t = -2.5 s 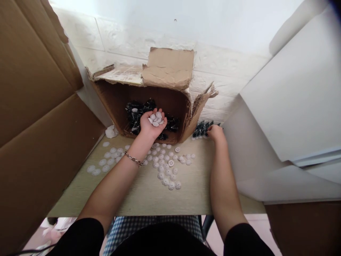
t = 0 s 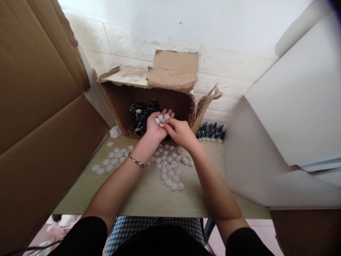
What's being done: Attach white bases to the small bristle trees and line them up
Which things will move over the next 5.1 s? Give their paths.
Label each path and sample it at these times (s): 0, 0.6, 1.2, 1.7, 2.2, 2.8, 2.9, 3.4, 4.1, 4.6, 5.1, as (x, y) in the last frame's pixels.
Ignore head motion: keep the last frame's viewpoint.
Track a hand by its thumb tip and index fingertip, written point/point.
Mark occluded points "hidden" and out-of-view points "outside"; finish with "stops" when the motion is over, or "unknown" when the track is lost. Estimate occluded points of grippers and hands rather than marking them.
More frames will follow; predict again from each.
handful of white round bases: (163, 120) (159, 120) (151, 115) (151, 115) (153, 115) (156, 117) stops
small green bristle tree: hidden hidden hidden hidden (168, 125) (173, 115) (174, 114) (169, 120) (169, 120) (165, 127) (163, 128)
small green bristle tree: hidden hidden hidden hidden hidden (177, 122) (177, 120) (176, 124) (175, 124) (171, 130) (172, 129)
left hand: (161, 113)/(163, 110) (159, 113)/(159, 110) (148, 108)/(150, 105) (148, 106)/(150, 103) (150, 107)/(152, 104) (154, 109)/(155, 106) (155, 109)/(156, 107) (155, 110)/(155, 107) (155, 112)/(155, 108) stops
right hand: (166, 126)/(163, 126) (163, 123)/(162, 127) (162, 135)/(166, 134) (166, 139)/(168, 135) (169, 129)/(170, 127) (170, 120)/(170, 124) (170, 120)/(170, 123) (169, 125)/(167, 126) (167, 125)/(167, 115) (169, 132)/(159, 120) (168, 130)/(159, 121)

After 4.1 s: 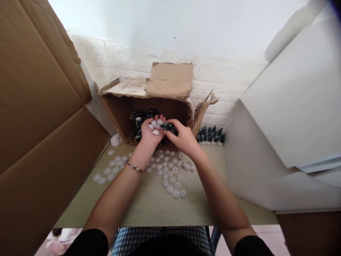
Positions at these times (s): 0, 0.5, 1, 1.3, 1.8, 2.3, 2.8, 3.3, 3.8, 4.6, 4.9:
small green bristle tree: (168, 127) (164, 134) (163, 135) (162, 133) (160, 135) (162, 136) (168, 127) (166, 124) (166, 124) (166, 124) (163, 125)
small green bristle tree: (174, 131) (171, 137) (172, 135) (170, 135) (171, 136) (171, 138) (176, 130) (171, 132) (170, 133) (173, 132) (173, 131)
left hand: (155, 119)/(155, 116) (155, 120)/(156, 118) (155, 120)/(156, 118) (157, 122)/(157, 119) (158, 122)/(158, 120) (161, 124)/(160, 122) (162, 122)/(161, 120) (160, 122)/(160, 119) (161, 121)/(160, 119) (156, 118)/(156, 115) (157, 119)/(155, 116)
right hand: (167, 132)/(166, 122) (169, 138)/(159, 128) (168, 137)/(159, 128) (166, 137)/(159, 128) (167, 137)/(157, 131) (168, 140)/(156, 131) (172, 132)/(164, 123) (167, 132)/(162, 126) (167, 131)/(162, 127) (167, 131)/(162, 127) (167, 130)/(165, 118)

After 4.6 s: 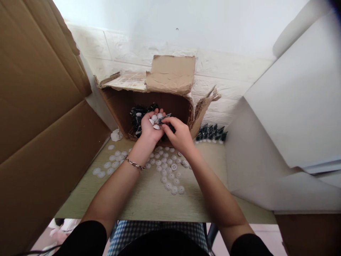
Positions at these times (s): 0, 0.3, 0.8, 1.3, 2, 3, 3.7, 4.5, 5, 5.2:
small green bristle tree: (165, 119) (163, 121) (164, 122) (165, 123) (165, 123) (167, 125) (166, 129) (166, 126) stops
right hand: (166, 126)/(161, 123) (167, 126)/(164, 114) (169, 123)/(166, 116) (169, 124)/(165, 118) (167, 126)/(163, 119) (168, 128)/(163, 121) (165, 132)/(161, 126) (174, 124)/(166, 122) stops

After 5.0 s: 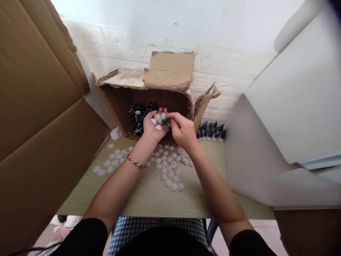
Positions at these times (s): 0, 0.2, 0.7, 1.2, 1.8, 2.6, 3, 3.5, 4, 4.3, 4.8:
small green bristle tree: (166, 123) (165, 123) (165, 123) (166, 123) (164, 125) (166, 120) (165, 123) (162, 128) (162, 131) (162, 130) (197, 131)
small green bristle tree: hidden hidden hidden hidden hidden (174, 127) (171, 134) (176, 142) (176, 145) (175, 145) (213, 141)
right hand: (173, 121)/(165, 118) (173, 122)/(165, 118) (172, 123)/(164, 118) (173, 121)/(165, 117) (170, 124)/(162, 120) (168, 123)/(168, 107) (172, 117)/(165, 116) (164, 130)/(160, 123) (161, 140)/(159, 125) (162, 139)/(161, 124) (197, 130)/(197, 129)

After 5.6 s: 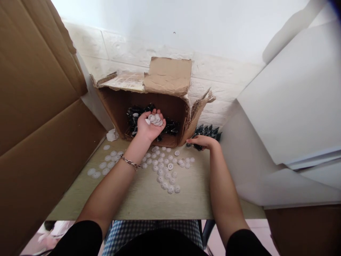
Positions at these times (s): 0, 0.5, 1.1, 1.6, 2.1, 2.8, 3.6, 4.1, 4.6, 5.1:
handful of white round bases: (155, 119) (156, 121) (156, 121) (156, 121) (155, 121) (153, 120) (153, 120) (155, 121) (162, 125) (164, 129)
small green bristle tree: (198, 147) (205, 141) hidden hidden (205, 144) hidden hidden (202, 142) (186, 145) (171, 134)
left hand: (152, 113)/(154, 110) (153, 114)/(155, 111) (154, 115)/(156, 111) (154, 115)/(156, 112) (153, 114)/(155, 111) (151, 113)/(153, 110) (151, 113)/(153, 111) (153, 114)/(155, 112) (160, 118)/(161, 115) (167, 123)/(167, 121)
right hand: (187, 141)/(191, 146) (195, 134)/(198, 133) (197, 135)/(196, 133) (195, 133)/(195, 132) (194, 140)/(197, 138) (192, 140)/(193, 139) (192, 135)/(192, 135) (193, 134)/(194, 135) (174, 133)/(182, 136) (170, 124)/(170, 130)

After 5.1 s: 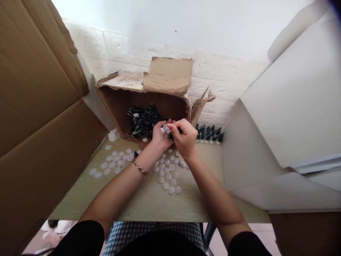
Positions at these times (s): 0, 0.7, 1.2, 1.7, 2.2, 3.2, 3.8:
handful of white round bases: (165, 129) (157, 123) (159, 127) stops
small green bristle tree: (171, 135) (162, 130) (161, 124) stops
left hand: (168, 123)/(168, 121) (156, 116)/(156, 113) (158, 119)/(160, 116) stops
right hand: (170, 124)/(171, 131) (168, 127)/(164, 123) (170, 123)/(167, 121) stops

